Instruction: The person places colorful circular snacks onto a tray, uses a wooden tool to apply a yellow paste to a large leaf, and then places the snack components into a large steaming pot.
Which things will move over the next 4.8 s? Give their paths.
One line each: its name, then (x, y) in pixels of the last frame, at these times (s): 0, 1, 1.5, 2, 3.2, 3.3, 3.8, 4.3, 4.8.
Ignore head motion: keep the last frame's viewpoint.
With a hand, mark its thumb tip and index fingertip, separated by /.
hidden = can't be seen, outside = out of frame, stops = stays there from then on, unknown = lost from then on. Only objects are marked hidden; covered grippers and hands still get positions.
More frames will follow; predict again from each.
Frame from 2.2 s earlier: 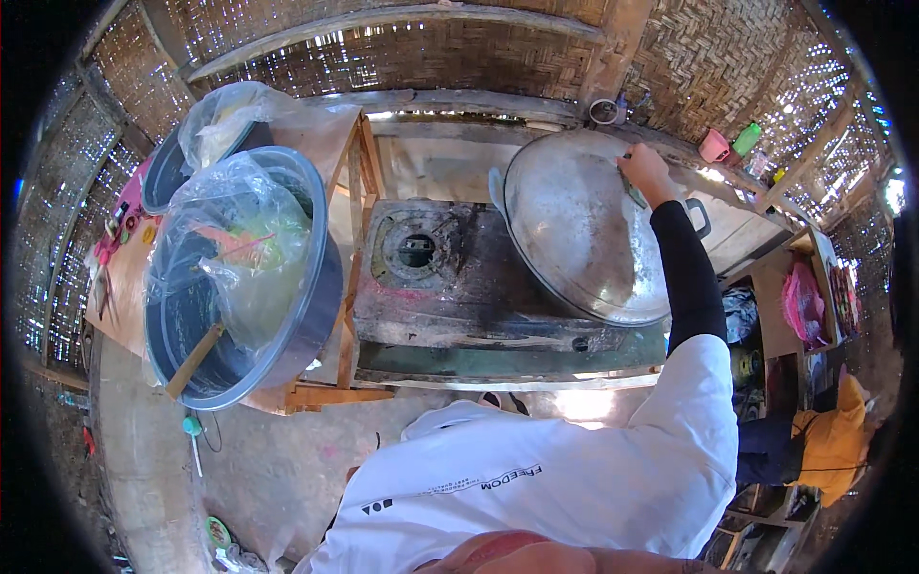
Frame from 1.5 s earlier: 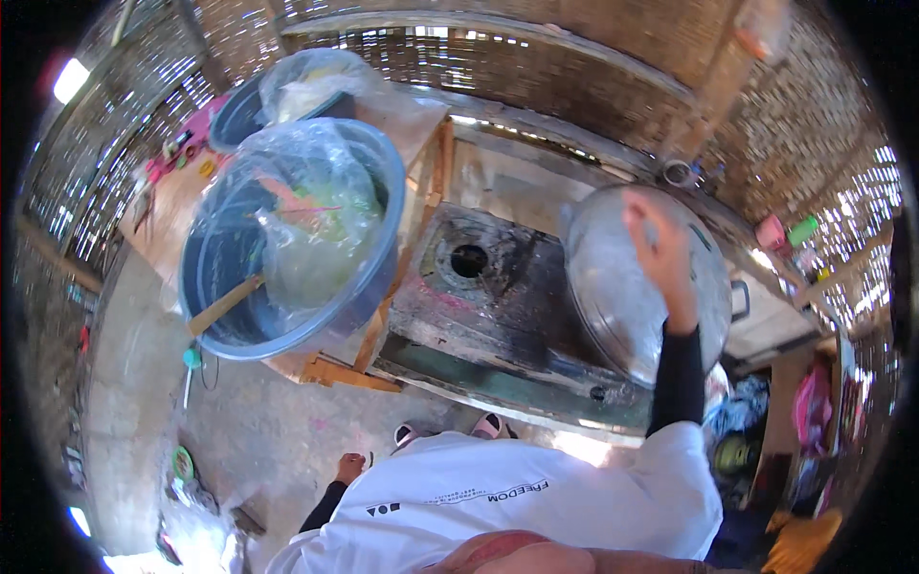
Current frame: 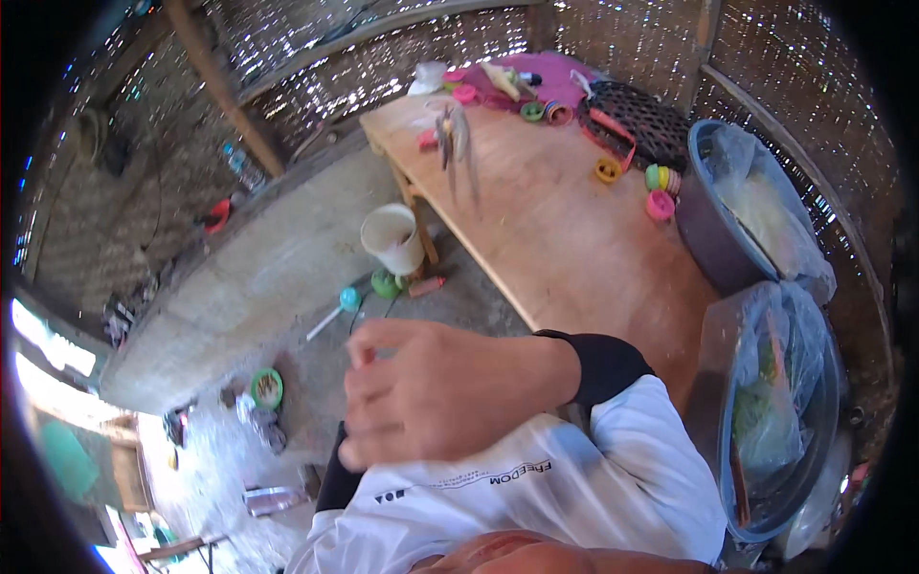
round black woven tray with red and white straps: (635, 121) (650, 131) (631, 20) (694, 37) (600, 251) (612, 254) stops
pale wooden dough press: (504, 80) (504, 80) (504, 80) (504, 80) (504, 80) (504, 80) (533, 47) (652, 134) (728, 223)
left hand: (377, 361)/(375, 353) (442, 172)/(444, 149) (455, 170)/(451, 155) (457, 135)/(471, 115) (442, 131)/(442, 117) (448, 119)/(446, 108) (510, 106)/(512, 98) (518, 116)/(527, 106) (511, 27)/(509, 28)
right hand: (397, 460)/(372, 453) (626, 131)/(643, 142) (629, 37)/(647, 48) (668, 9)/(685, 27) (584, 169)/(592, 161) (554, 120)/(566, 113) (540, 84)/(563, 84) (629, 199)/(660, 212) (664, 283)/(699, 307)

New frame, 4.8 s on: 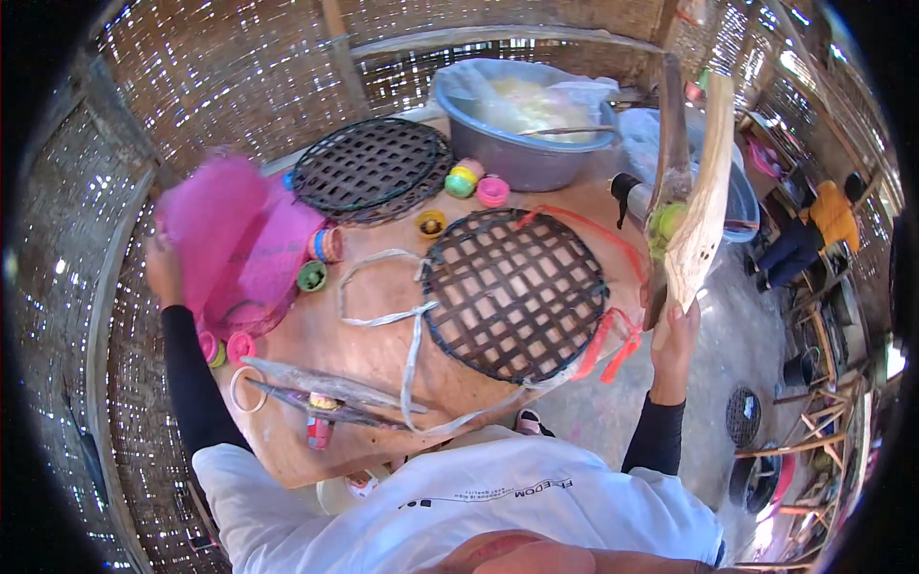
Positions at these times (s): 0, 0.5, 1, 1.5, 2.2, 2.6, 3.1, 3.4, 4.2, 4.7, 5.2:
pale wooden dough press: (686, 222) (725, 207) (649, 234) (626, 197) (455, 467) outside (317, 513) (329, 520) (316, 562) (304, 550) (352, 408)
round pink mesh sheet: (218, 230) (432, 236) (497, 285) (508, 293) (508, 293) (504, 296) (488, 324) (501, 303) stops
round pink mesh sheet: (218, 232) (416, 241) (471, 296) hidden hidden hidden hidden hidden hidden hidden hidden
white plastic ring mold: (248, 389) (248, 389) (248, 389) (248, 389) (248, 389) (248, 389) (248, 389) (248, 389) (247, 390) (243, 335) (515, 316)
left hand: (168, 233)/(166, 236) (490, 259)/(487, 251) (574, 323)/(567, 318) (530, 294)/(506, 253) (448, 447)/(432, 431) (334, 550)/(319, 549) (324, 496)/(297, 489) (339, 491)/(313, 485) (342, 543)/(330, 541) (338, 533)/(330, 530) (408, 398)/(385, 389)
right hand: (676, 306)/(669, 268) (717, 281)/(701, 244) (673, 302)/(658, 261) (661, 271)/(639, 245) (501, 351)/(459, 335) (512, 232)/(521, 197) (550, 265)/(557, 242) (556, 239)/(556, 226) (258, 394)/(257, 391) (290, 341)/(287, 333) (546, 337)/(541, 330)

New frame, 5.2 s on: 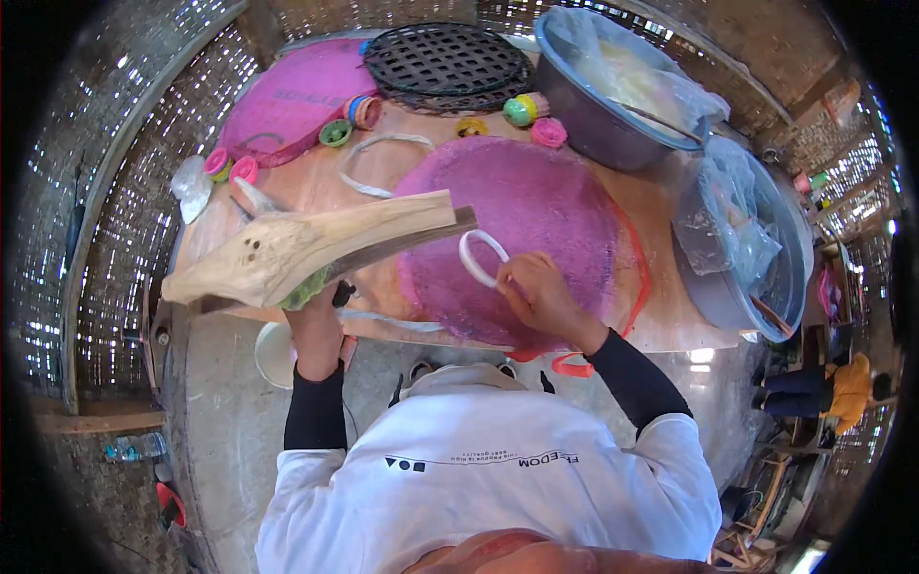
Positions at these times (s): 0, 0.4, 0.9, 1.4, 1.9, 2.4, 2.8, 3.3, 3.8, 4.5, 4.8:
pale wooden dough press: (280, 258) (252, 283) (244, 342) (249, 375) (253, 307) (375, 254) (342, 262) (337, 236) (388, 251) (474, 219) (464, 227)
round pink mesh sheet: (505, 238) (500, 236) (445, 36) (341, 92) (355, 108) stops
round pink mesh sheet: hidden hidden (480, 250) (480, 250) (480, 250) (488, 236) (485, 235) (503, 238) stops
white plastic ring mold: (485, 258) (516, 300) outside outside (462, 271) stops
left hand: (333, 275)/(319, 257) (295, 289)/(296, 289) (281, 342)/(276, 333) (286, 370)/(272, 359) (304, 321)/(290, 303) (412, 279)/(385, 249) (382, 292)/(370, 247) (386, 264)/(379, 249) (423, 276)/(404, 248) (305, 154)/(352, 143) (323, 171)/(347, 184)
right hand: (504, 298)/(503, 288) (506, 340)/(505, 314) outside outside (475, 303)/(475, 293) (590, 231)/(607, 214) (585, 204)/(594, 196) (588, 193)/(599, 177) (492, 268)/(475, 232) (531, 225)/(526, 261) (514, 235)/(530, 268)

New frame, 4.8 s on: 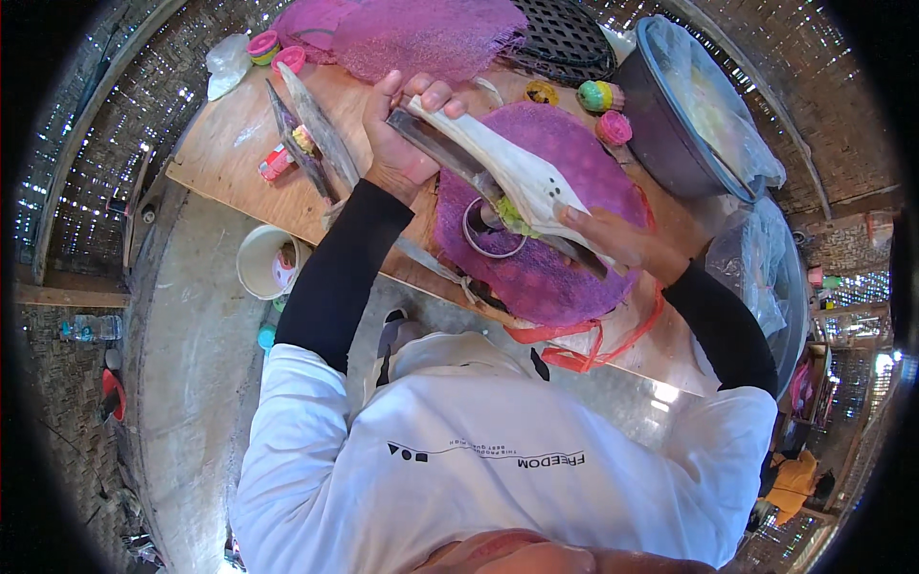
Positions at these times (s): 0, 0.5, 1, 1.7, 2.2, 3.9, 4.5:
pale wooden dough press: (517, 184) (528, 194) (498, 182) (506, 129) (414, 134) (566, 151) (487, 110)
white plastic ring mold: (494, 227) (494, 227) (494, 227) (494, 227) (546, 235) (523, 266) (523, 266)
left hand: (388, 73)/(409, 95) (410, 105)/(419, 121) (375, 99)/(377, 116) (523, 178)/(527, 145) (448, 158)/(426, 128) (601, 130)/(568, 62) (526, 112)/(532, 87)
right hand: (562, 211)/(560, 251) (574, 217)/(584, 265) (533, 222)/(564, 243) (546, 226)/(537, 215) (528, 265)/(557, 200) (747, 344)/(734, 341) (743, 436)/(739, 425)

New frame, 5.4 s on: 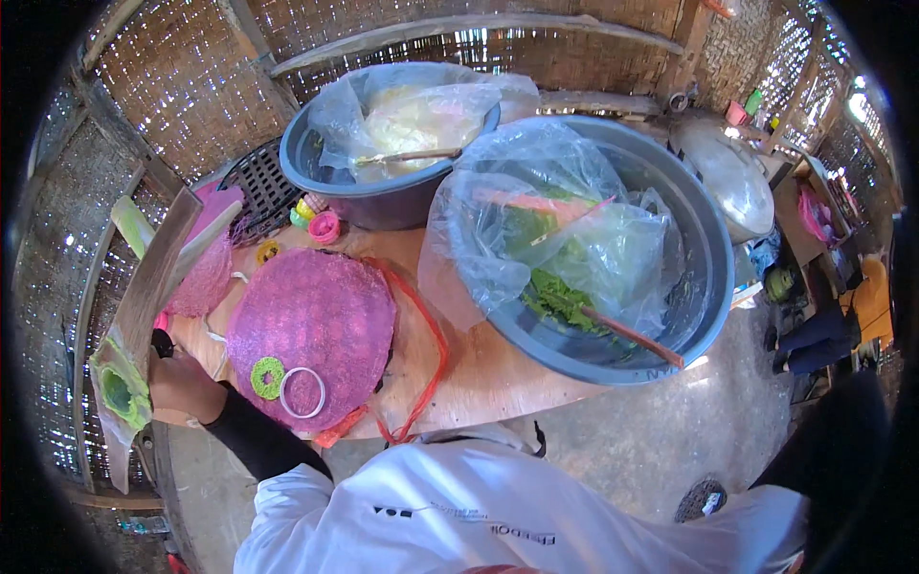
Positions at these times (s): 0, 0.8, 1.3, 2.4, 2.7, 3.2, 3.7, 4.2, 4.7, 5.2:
pale wooden dough press: (132, 352) (147, 349) (155, 348) (163, 341) (172, 335) (175, 348) (317, 315) (248, 297) (219, 295) (214, 303)
flat reddish wooden spatula: (632, 336) (624, 305) (635, 316) (623, 302) (595, 268) (657, 294) (605, 286) (360, 390) (286, 383) (310, 388)
left hand: (158, 334)/(136, 335) (167, 343)/(148, 343) (170, 344)/(148, 340) (185, 342)/(167, 344) (189, 343)/(172, 346) (189, 346)/(177, 350) (316, 290)/(298, 272) (287, 287)/(232, 254) (251, 294)/(225, 281) (249, 293)/(217, 274)
right hand: (637, 423)/(637, 395) (636, 320)/(637, 312) (628, 317)/(617, 307) (602, 312)/(604, 310) (584, 279)/(587, 276) (652, 307)/(652, 304) (665, 317)/(640, 291) (384, 378)/(337, 336) (359, 414)/(314, 364) (370, 409)/(324, 372)

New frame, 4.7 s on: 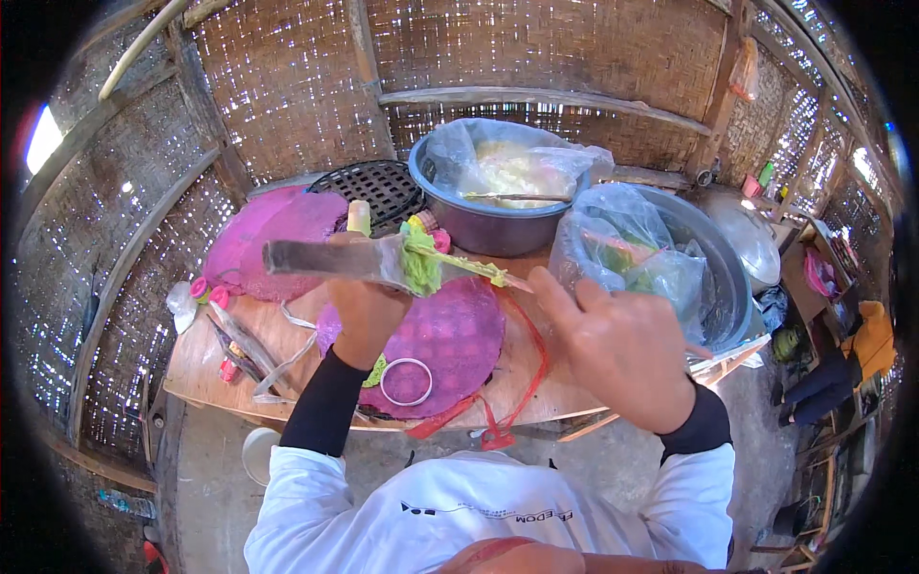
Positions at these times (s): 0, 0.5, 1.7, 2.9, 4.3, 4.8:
pale wooden dough press: (379, 260) (368, 268) (281, 263) (370, 366) (386, 352) (405, 344)
flat reddish wooden spatula: (543, 291) (525, 317) (692, 322) (598, 339) hidden hidden
left hand: (411, 267)/(395, 247) (407, 267)/(387, 240) (276, 261)/(259, 230) (381, 389)/(359, 360) (274, 324)/(292, 325) (303, 330)/(320, 327)
right hand: (579, 323)/(557, 283) (555, 343)/(530, 310) (682, 317)/(702, 322) (412, 377)/(422, 275) (431, 338)/(448, 368) (450, 331)/(488, 363)

